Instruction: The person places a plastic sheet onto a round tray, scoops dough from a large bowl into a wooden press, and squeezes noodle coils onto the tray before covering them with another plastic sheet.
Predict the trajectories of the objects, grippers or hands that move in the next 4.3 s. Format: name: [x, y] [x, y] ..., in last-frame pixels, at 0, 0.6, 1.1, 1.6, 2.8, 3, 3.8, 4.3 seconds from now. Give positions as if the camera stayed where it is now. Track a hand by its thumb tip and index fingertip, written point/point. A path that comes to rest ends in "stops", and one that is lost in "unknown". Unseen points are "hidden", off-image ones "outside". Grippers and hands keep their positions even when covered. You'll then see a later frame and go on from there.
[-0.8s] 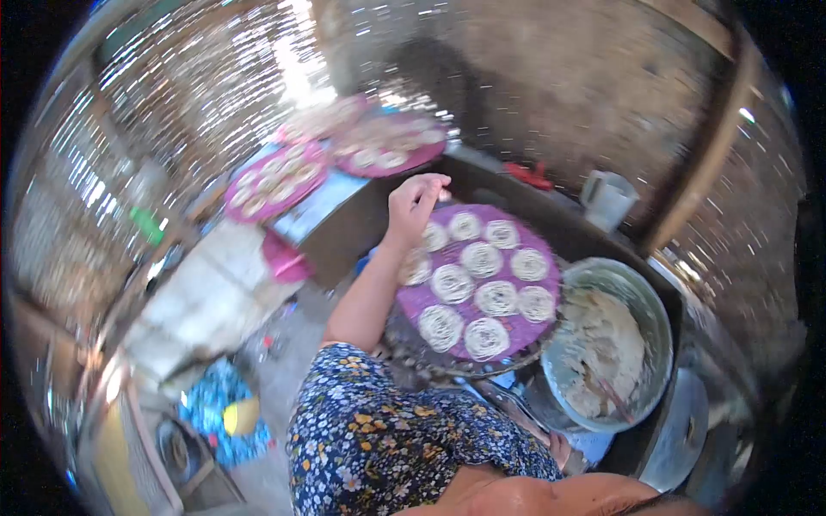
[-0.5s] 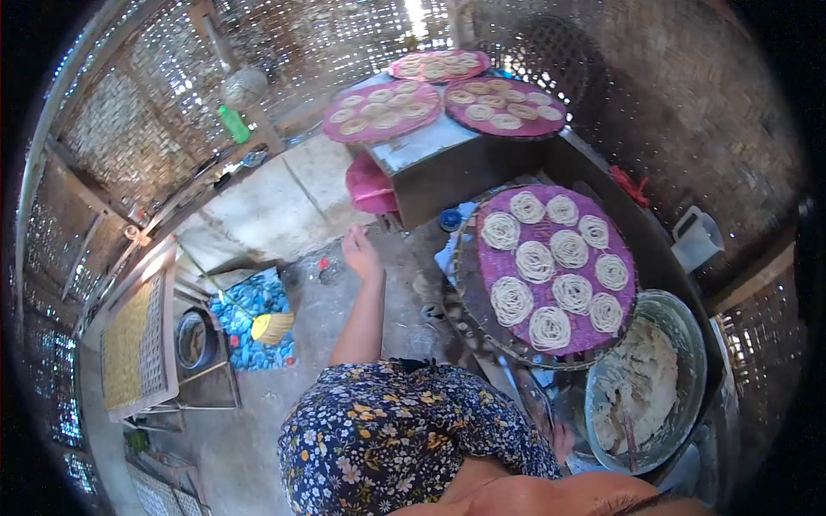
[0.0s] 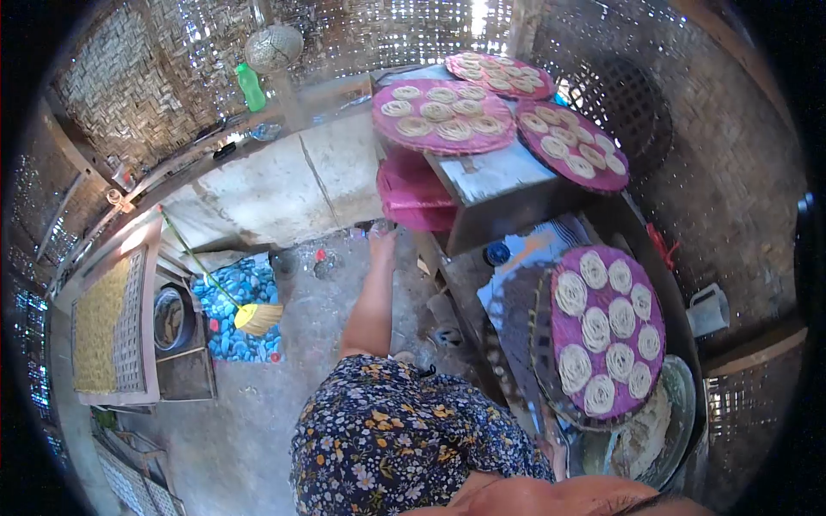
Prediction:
pink plastic sheet: [413, 193] [397, 183] [360, 169] [453, 181] [559, 329] [588, 332] [603, 343] [603, 342]
left hand: [397, 229]/[384, 224] [411, 205]/[414, 198] [359, 161]/[365, 141] [478, 155]/[474, 115] [497, 301]/[507, 292] [503, 244]/[517, 244] [591, 267]/[598, 243] [586, 260]/[599, 234]
right hand: [530, 434]/[539, 419] [489, 399]/[499, 383] [476, 380]/[486, 364] [448, 275]/[522, 242] [661, 290]/[647, 285] [709, 314]/[694, 308] [633, 410]/[647, 407] [628, 415]/[646, 410]

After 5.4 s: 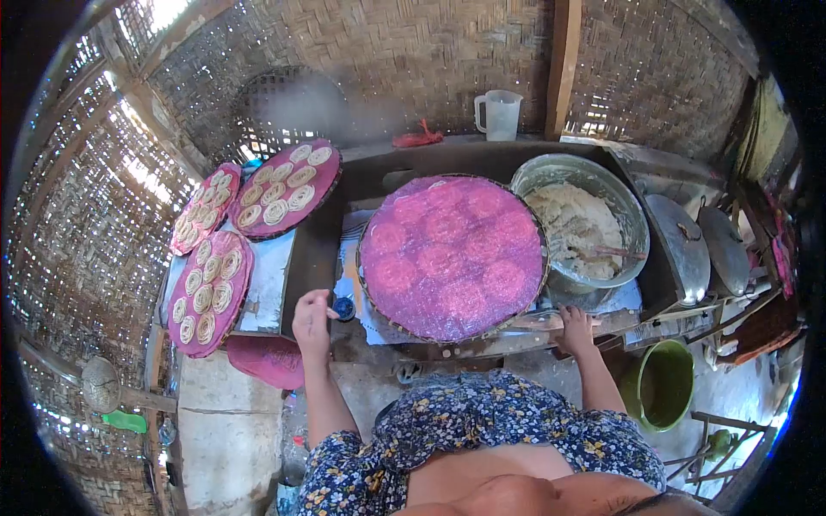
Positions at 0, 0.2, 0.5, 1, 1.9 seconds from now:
wooden noodle press: [558, 321] [555, 323] [546, 344] [556, 381] [619, 252]
left hand: [322, 301]/[327, 296] [346, 321]/[340, 304] [331, 333]/[326, 314] [368, 295]/[349, 267] [357, 260]/[355, 250]
right hand: [557, 341]/[562, 306] [560, 333]/[566, 307] [561, 367]/[572, 347] [565, 414]/[584, 388] [632, 300]/[614, 283]

